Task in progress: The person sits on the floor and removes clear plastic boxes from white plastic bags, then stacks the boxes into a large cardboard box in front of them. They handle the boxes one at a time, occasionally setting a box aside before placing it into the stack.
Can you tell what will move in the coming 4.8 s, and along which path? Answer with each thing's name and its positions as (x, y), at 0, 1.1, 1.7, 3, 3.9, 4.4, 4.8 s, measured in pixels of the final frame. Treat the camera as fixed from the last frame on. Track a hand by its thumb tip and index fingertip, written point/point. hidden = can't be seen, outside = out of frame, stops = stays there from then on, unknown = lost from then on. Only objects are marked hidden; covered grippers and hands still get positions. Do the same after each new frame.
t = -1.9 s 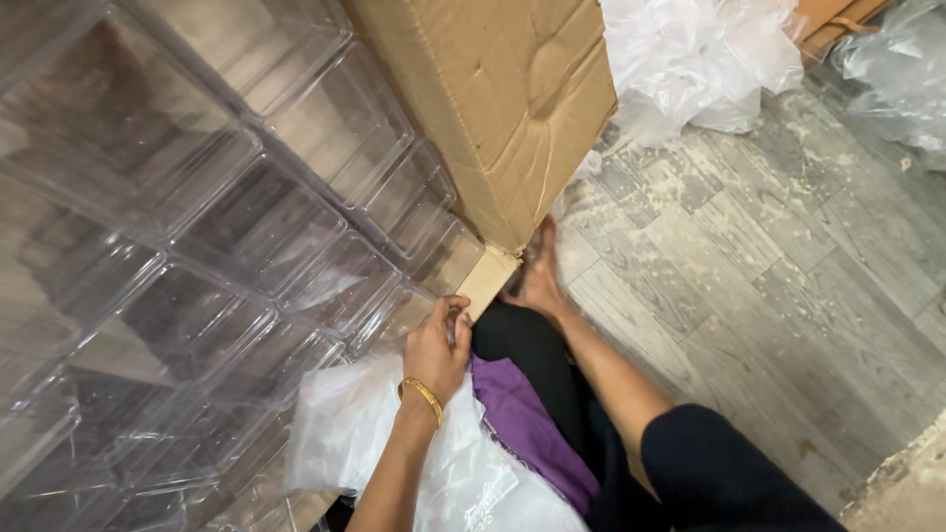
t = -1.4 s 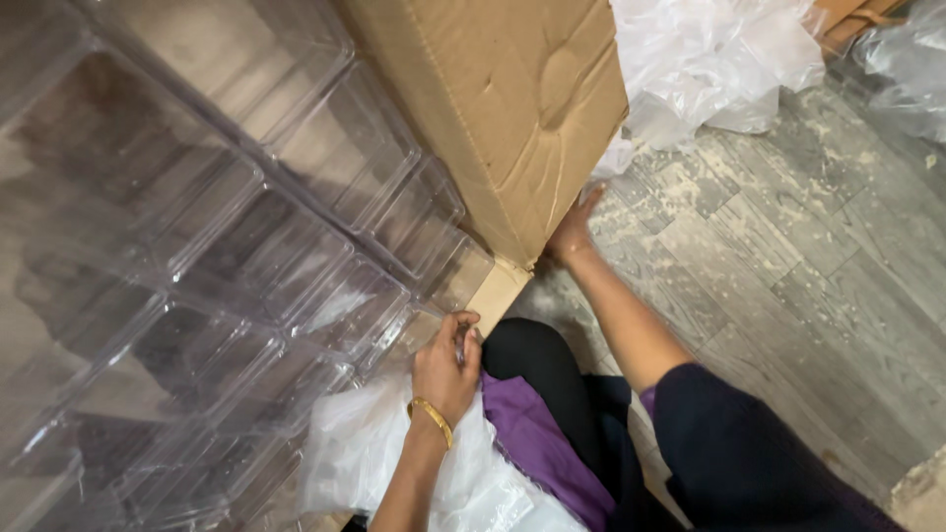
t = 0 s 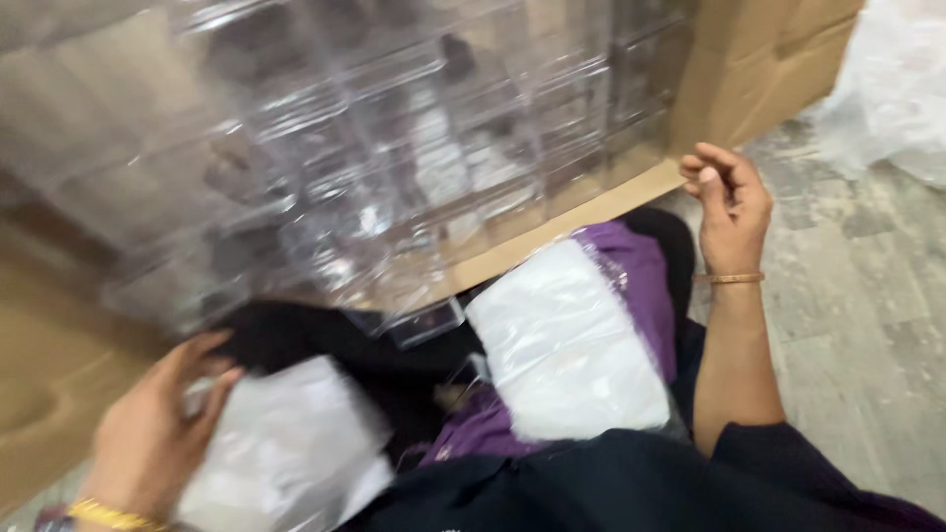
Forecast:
bunch of white plastic bags: (288, 451) (272, 374) (266, 377) (289, 378) (305, 381) (258, 401) (261, 405)
clear plastic box: (406, 281) (401, 277) (366, 277) (393, 302) (410, 311) (351, 320) (331, 327)
left hand: (229, 382)/(209, 347) (355, 250)/(323, 226) (339, 291)/(346, 269) (363, 280)/(403, 270) (374, 289)/(422, 292) (355, 354)/(312, 267) (359, 372)/(305, 284)
right hand: (704, 168)/(701, 148) (439, 249)/(427, 230) (399, 298)/(387, 263) (415, 355)/(375, 247) (427, 375)/(394, 267) (378, 366)/(343, 262) (374, 377)/(335, 275)

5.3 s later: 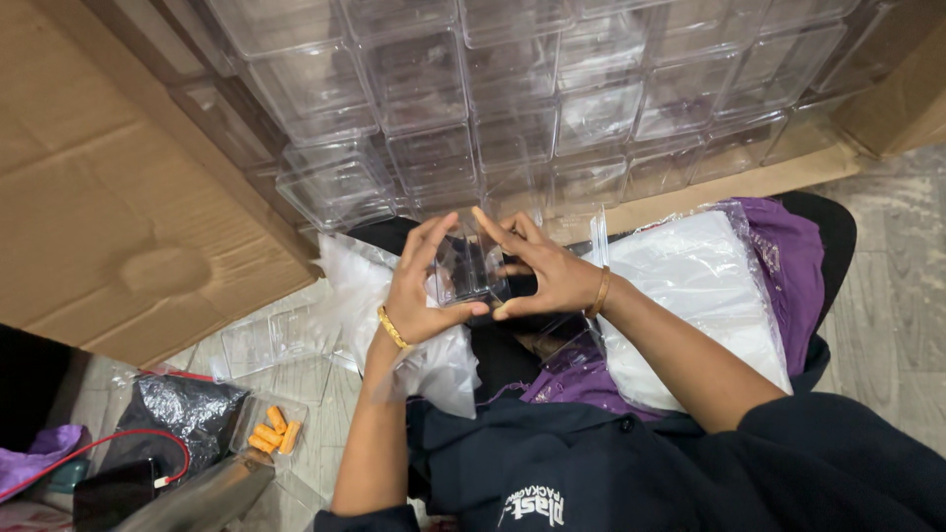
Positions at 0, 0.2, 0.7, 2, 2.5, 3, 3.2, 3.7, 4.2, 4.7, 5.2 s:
bunch of white plastic bags: (392, 322) (391, 325) (395, 326) (413, 361) (420, 360) (417, 328) (425, 327) (412, 359) (414, 358) (419, 393) (445, 368)
clear plastic box: (469, 260) (473, 265) (476, 266) (683, 174) (694, 193) stops
clear plastic box: (573, 241) (573, 241) (573, 241) (573, 241) (575, 242) (599, 204) (603, 203) (615, 199) stops
clear plastic box: (566, 340) (566, 340) (566, 340) (566, 340) (566, 340) (566, 340) (566, 340) (560, 335) (670, 131) (677, 138) (677, 138)
clear plastic lid: hidden hidden hidden hidden hidden (516, 227) (517, 227) (497, 279) (491, 278) (437, 278) (534, 287)
clear plastic box: hidden hidden hidden hidden hidden hidden hidden (515, 201) (515, 201) (524, 224) (592, 261)
left hand: (488, 313)/(454, 214) (487, 313)/(474, 237) (490, 310)/(490, 252) (486, 285)/(466, 239) (499, 287)/(492, 259) (531, 279)/(525, 260) (532, 273)/(529, 255) (482, 297)/(477, 266) (474, 292)/(469, 264) (411, 287)/(420, 277) (515, 278)/(542, 270)
right hand: (497, 319)/(475, 213) (500, 320)/(476, 210) (495, 319)/(479, 210) (645, 214)/(725, 145) (575, 285)/(558, 227) (610, 210)/(613, 182) (608, 230)/(611, 199) (590, 354)/(560, 309) (669, 133)/(679, 91) (537, 199)/(537, 188) (598, 237)/(594, 196)

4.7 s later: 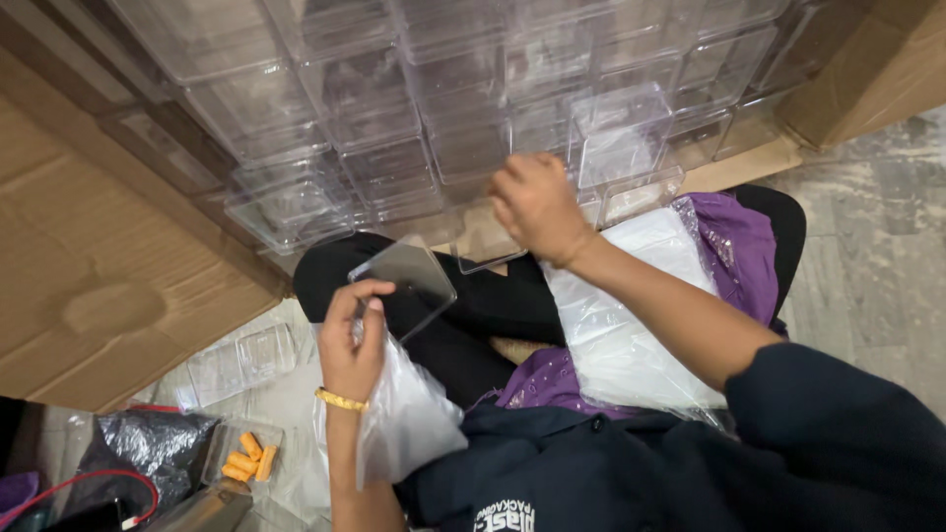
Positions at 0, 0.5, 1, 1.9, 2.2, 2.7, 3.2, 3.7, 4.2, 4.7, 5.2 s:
bunch of white plastic bags: (392, 406) (416, 379) (434, 365) (435, 358) (440, 362) (441, 360) (445, 333) (437, 333) (428, 242) (458, 167) (465, 217)
clear plastic lid: (404, 288) (502, 292) (507, 281) (513, 270) (514, 274) (516, 275) hidden hidden hidden hidden hidden
clear plastic box: (488, 229) (555, 263) (565, 259) (556, 266) (557, 270) (556, 270) (647, 71) (647, 69) (627, 68) stops
white plastic bag: hidden hidden hidden hidden hidden hidden hidden hidden (530, 193) (563, 135) (562, 156)
left hand: (378, 299)/(387, 289) (481, 284)/(508, 274) (468, 268)/(500, 274) (499, 234)/(521, 228) (500, 238)/(519, 234) (505, 240)/(521, 229) (506, 224)/(498, 205) (496, 218)/(489, 200) (498, 92)/(504, 72) (551, 17)/(544, 47) (531, 57)/(530, 30)
right hand: (499, 204)/(498, 193) (559, 239)/(553, 199) (594, 253)/(581, 241) (547, 334)/(536, 202) (546, 341)/(537, 208) (542, 331)/(543, 203) (592, 94)/(703, 10) (621, 96)/(726, 20) (526, 241)/(535, 135) (565, 176)/(594, 85) (560, 182)/(569, 180)

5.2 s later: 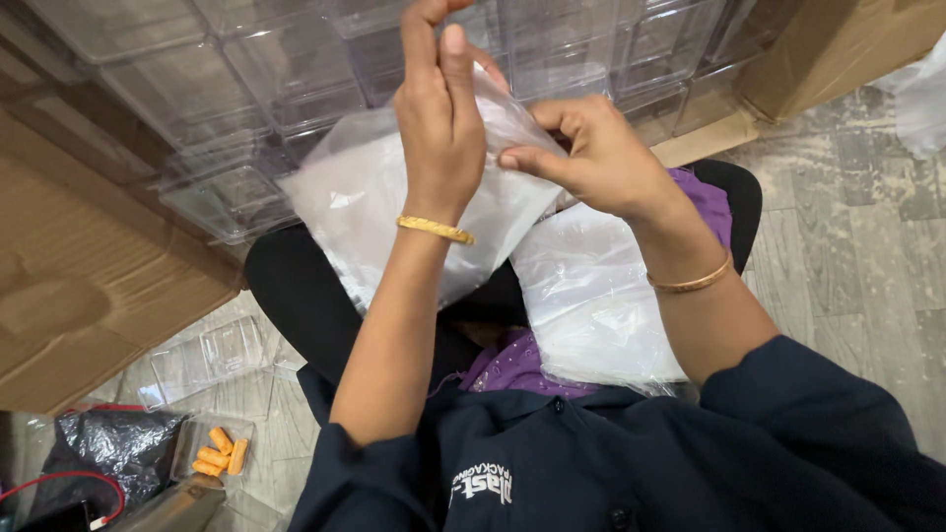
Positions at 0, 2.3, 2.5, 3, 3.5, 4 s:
bunch of white plastic bags: (406, 199) (471, 126) (485, 201) (449, 163) (518, 201) (522, 217)
white plastic bag: (503, 133) outside (593, 50) (619, 41) (788, 159) hidden
left hand: (458, 29)/(460, 2) outside (520, 31)/outside (532, 26)/outside (571, 41)/(569, 42) (531, 60)/(556, 81)

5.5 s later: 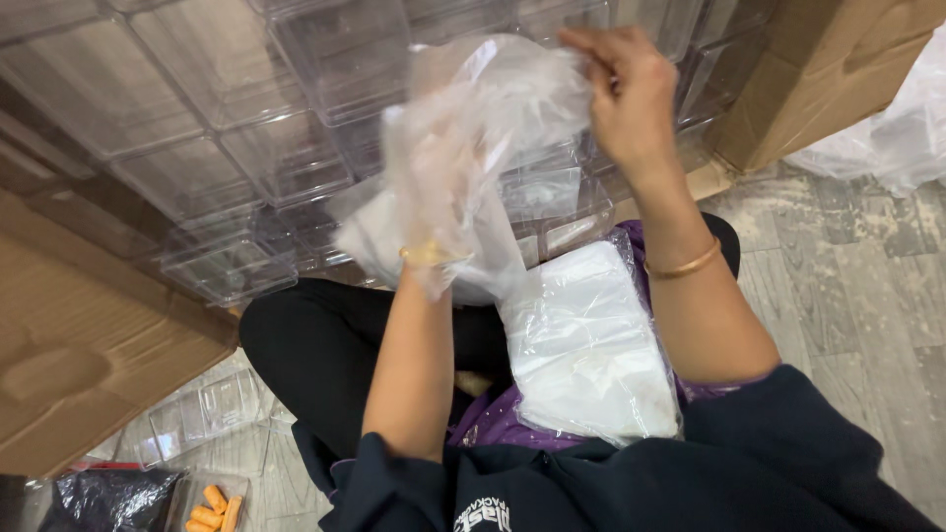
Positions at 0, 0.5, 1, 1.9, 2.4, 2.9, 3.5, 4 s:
bunch of white plastic bags: (421, 244) (426, 275) (410, 230) (403, 285) (449, 306) (475, 335) (433, 270) (460, 227)
white plastic bag: (480, 126) (490, 135) (549, 304) (828, 212) stops
white plastic bag: hidden hidden hidden (501, 297) (496, 281) (492, 301) (524, 214) (511, 193)
left hand: (480, 126)/(469, 119) (466, 143)/(478, 115) (550, 119)/(542, 119) (524, 201)/(526, 186) (495, 183)/(509, 189) (459, 193)/(469, 223) (488, 161)/(490, 145) (457, 124)/(458, 110)
right hand: (606, 62)/(575, 28) (596, 101)/(591, 100) (603, 238)/(565, 217) (528, 281)/(523, 248) (530, 227)/(526, 204) (570, 220)/(555, 247) (583, 137)/(575, 125) (552, 102)/(553, 99)

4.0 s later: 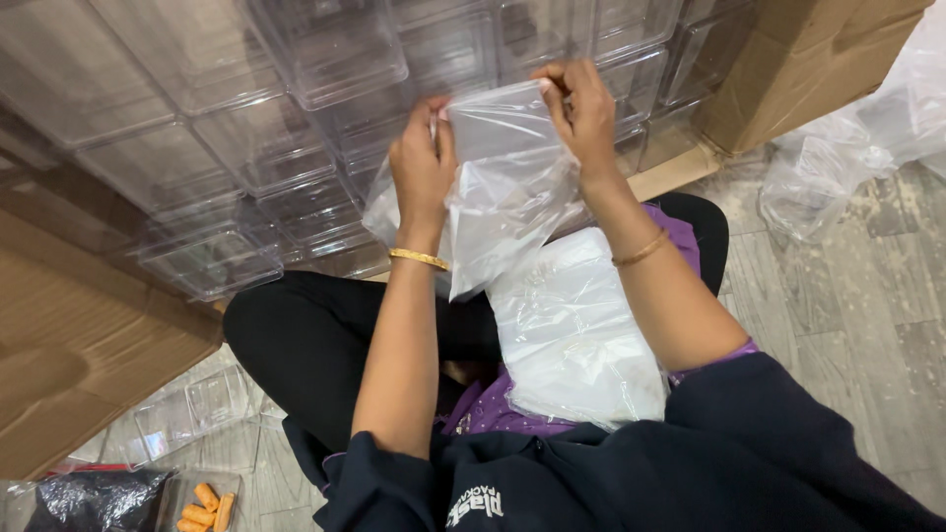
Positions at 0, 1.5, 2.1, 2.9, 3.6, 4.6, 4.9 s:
bunch of white plastic bags: (451, 214) (492, 329) (458, 342) (449, 332) (449, 321) (459, 337) (456, 364)
white plastic bag: (503, 177) (852, 149) (852, 149) (852, 149) hidden hidden hidden
white plastic bag: hidden (523, 287) (519, 280) (506, 220) (841, 163) (846, 148) (846, 148)
left hand: (445, 107)/(446, 93) (506, 228)/(515, 222) (513, 244)/(518, 233) (460, 224)/(461, 204) (507, 193)/(511, 201) (470, 219)/(477, 208) (462, 227)/(476, 241)
right hand: (542, 85)/(542, 82) (546, 237)/(539, 233) (624, 220)/(617, 217) (544, 205)/(539, 194) (898, 188)/(881, 171) (516, 243)/(513, 234) (520, 241)/(511, 241)

